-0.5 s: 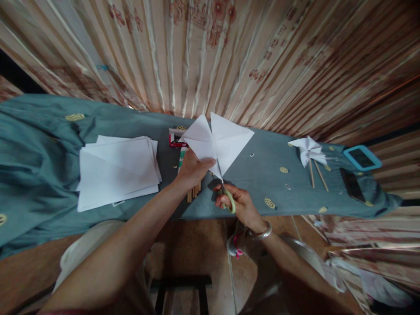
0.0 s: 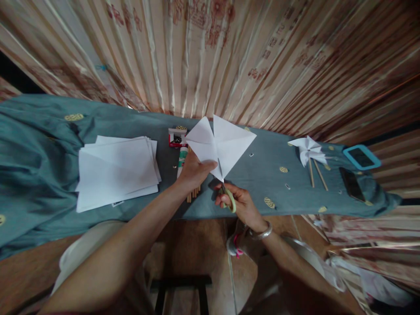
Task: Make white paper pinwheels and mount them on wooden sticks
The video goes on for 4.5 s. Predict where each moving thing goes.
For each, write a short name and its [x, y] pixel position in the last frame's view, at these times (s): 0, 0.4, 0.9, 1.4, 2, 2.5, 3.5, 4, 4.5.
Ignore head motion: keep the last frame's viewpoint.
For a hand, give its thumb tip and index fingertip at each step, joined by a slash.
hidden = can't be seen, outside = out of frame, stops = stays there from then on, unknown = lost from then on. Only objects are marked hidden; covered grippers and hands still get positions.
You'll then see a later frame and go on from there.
creased white paper square: [216, 144] [217, 146] [216, 146] [217, 148] [217, 147] [217, 147] [218, 150] stops
left hand: [216, 164]/[213, 154] [217, 164]/[215, 158] [217, 165]/[216, 161] [219, 167]/[217, 157] [220, 167]/[216, 158] [220, 167]/[215, 158] [221, 169]/[217, 161] stops
right hand: [219, 197]/[215, 191] [220, 196]/[215, 190] [220, 195]/[216, 189] [223, 194]/[217, 193] [223, 196]/[217, 192] [223, 194]/[218, 192] [224, 193]/[224, 192] [225, 193]/[225, 194] [225, 193]/[226, 196]

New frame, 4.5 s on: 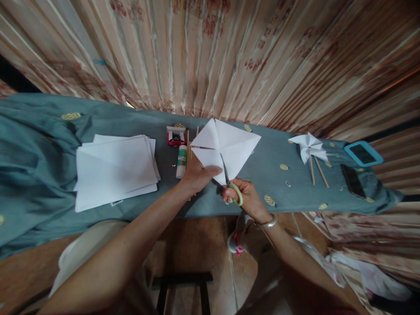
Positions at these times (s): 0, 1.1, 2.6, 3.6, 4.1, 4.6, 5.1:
creased white paper square: [220, 150] [232, 176] [213, 148] [213, 147] [213, 146] [216, 146] [220, 143]
green-handled scissors: [228, 182] [265, 173] [240, 189] [235, 188] [235, 188] [235, 189] [234, 192]
left hand: [220, 170]/[218, 160] [221, 184]/[224, 182] [224, 164]/[216, 160] [224, 164]/[216, 159] stops
right hand: [224, 191]/[226, 194] [257, 172]/[253, 178] [246, 198]/[228, 195] [238, 199]/[225, 195] [236, 200]/[225, 194] [233, 203]/[224, 193] [228, 208]/[222, 194]

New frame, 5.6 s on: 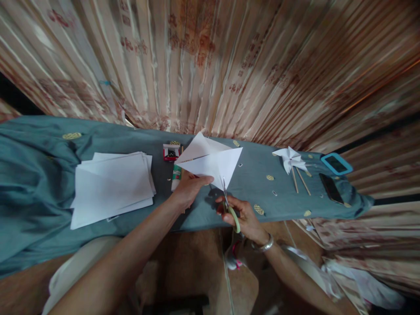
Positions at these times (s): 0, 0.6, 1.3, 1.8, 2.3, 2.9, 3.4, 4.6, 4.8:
creased white paper square: [210, 157] [210, 157] [210, 158] [211, 159] [212, 160] [214, 162] [215, 163] [216, 167] [217, 166]
left hand: [217, 179]/[212, 171] [217, 178]/[211, 172] [216, 178]/[212, 171] [217, 179]/[212, 171] [218, 180]/[213, 172] [220, 183]/[215, 177] [220, 184]/[215, 179] [220, 188]/[220, 180] [220, 187]/[219, 181]
right hand: [222, 217]/[216, 204] [220, 216]/[216, 204] [218, 215]/[216, 204] [218, 215]/[217, 204] [219, 213]/[217, 204] [219, 212]/[217, 203] [219, 212]/[217, 202] stops

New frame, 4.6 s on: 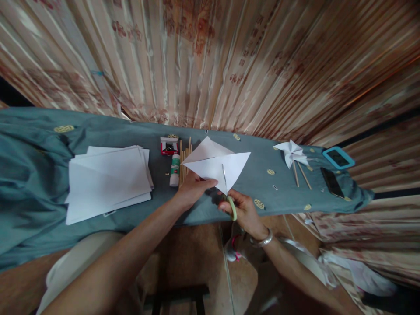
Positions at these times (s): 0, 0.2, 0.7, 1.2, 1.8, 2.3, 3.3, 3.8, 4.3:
green-handled scissors: [228, 192] [228, 193] [228, 193] [228, 193] [230, 193] [230, 193] [229, 197] [224, 201] [255, 177]
left hand: [219, 182]/[219, 174] [219, 181]/[218, 176] [218, 182]/[217, 176] [220, 182]/[216, 173] [220, 185]/[217, 176] [220, 185]/[217, 175] [220, 185]/[216, 176] [216, 172]/[212, 169] [204, 170]/[216, 162]
right hand: [218, 204]/[217, 198] [218, 204]/[218, 200] [219, 203]/[217, 199] [220, 204]/[218, 199] [224, 202]/[220, 202] [222, 203]/[219, 203] [220, 203]/[219, 205] [220, 210]/[215, 208] [248, 181]/[252, 174]

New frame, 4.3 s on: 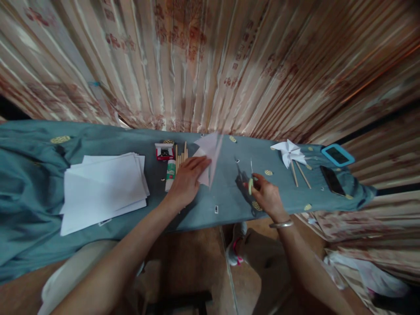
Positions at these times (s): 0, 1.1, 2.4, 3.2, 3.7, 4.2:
creased white paper square: [209, 157] [209, 179] [203, 182] [213, 173] stops
green-handled scissors: [251, 179] [243, 171] stops
green and white glue stick: [171, 172] [171, 172] [186, 158] [216, 187] [209, 182] [209, 189]
white glue stick cap: [169, 186] [169, 186] [190, 172] [226, 199] [223, 188] [226, 181]
left hand: [199, 175]/[211, 166] [206, 198]/[209, 197] [207, 199]/[214, 199] [216, 188]/[214, 174] [209, 184]/[205, 177] [214, 194]/[215, 190]
right hand: [245, 184]/[249, 176] [220, 185]/[213, 180] [186, 170]/[186, 159] [220, 196]/[216, 188] [223, 195]/[219, 184] [226, 186]/[223, 177]

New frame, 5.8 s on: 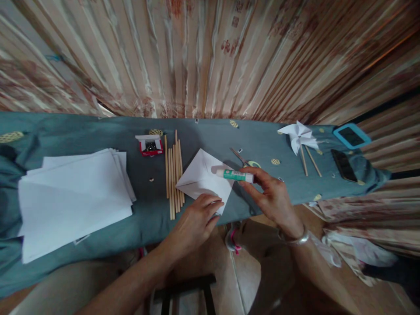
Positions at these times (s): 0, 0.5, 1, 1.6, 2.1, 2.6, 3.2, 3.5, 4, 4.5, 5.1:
green and white glue stick: [234, 175] [221, 174] [215, 177] [214, 174] [211, 174] [215, 174] [227, 171] [241, 165] [202, 186] [210, 200] [209, 205]
white glue stick cap: [243, 181] [243, 181] [243, 181] [243, 181] [243, 181] [243, 181] [243, 181] [243, 181] [243, 181] [243, 184] [231, 197]
left hand: [220, 217]/[227, 207] [217, 217]/[224, 207] [218, 216]/[223, 207] [218, 217]/[223, 209] [218, 218]/[223, 209] [218, 218]/[223, 208] [218, 218]/[223, 209] [223, 218]/[228, 201] [210, 189]/[211, 184] [218, 207]/[219, 194] [218, 210]/[222, 197]
right hand: [241, 183]/[238, 173] [228, 177]/[219, 171] [226, 177]/[212, 177] [217, 178]/[217, 171] [210, 173]/[224, 171] [220, 175]/[212, 172] [227, 169]/[230, 168] [250, 165]/[248, 172] [241, 182]/[244, 171] [242, 192]/[237, 178] [233, 208]/[226, 192]

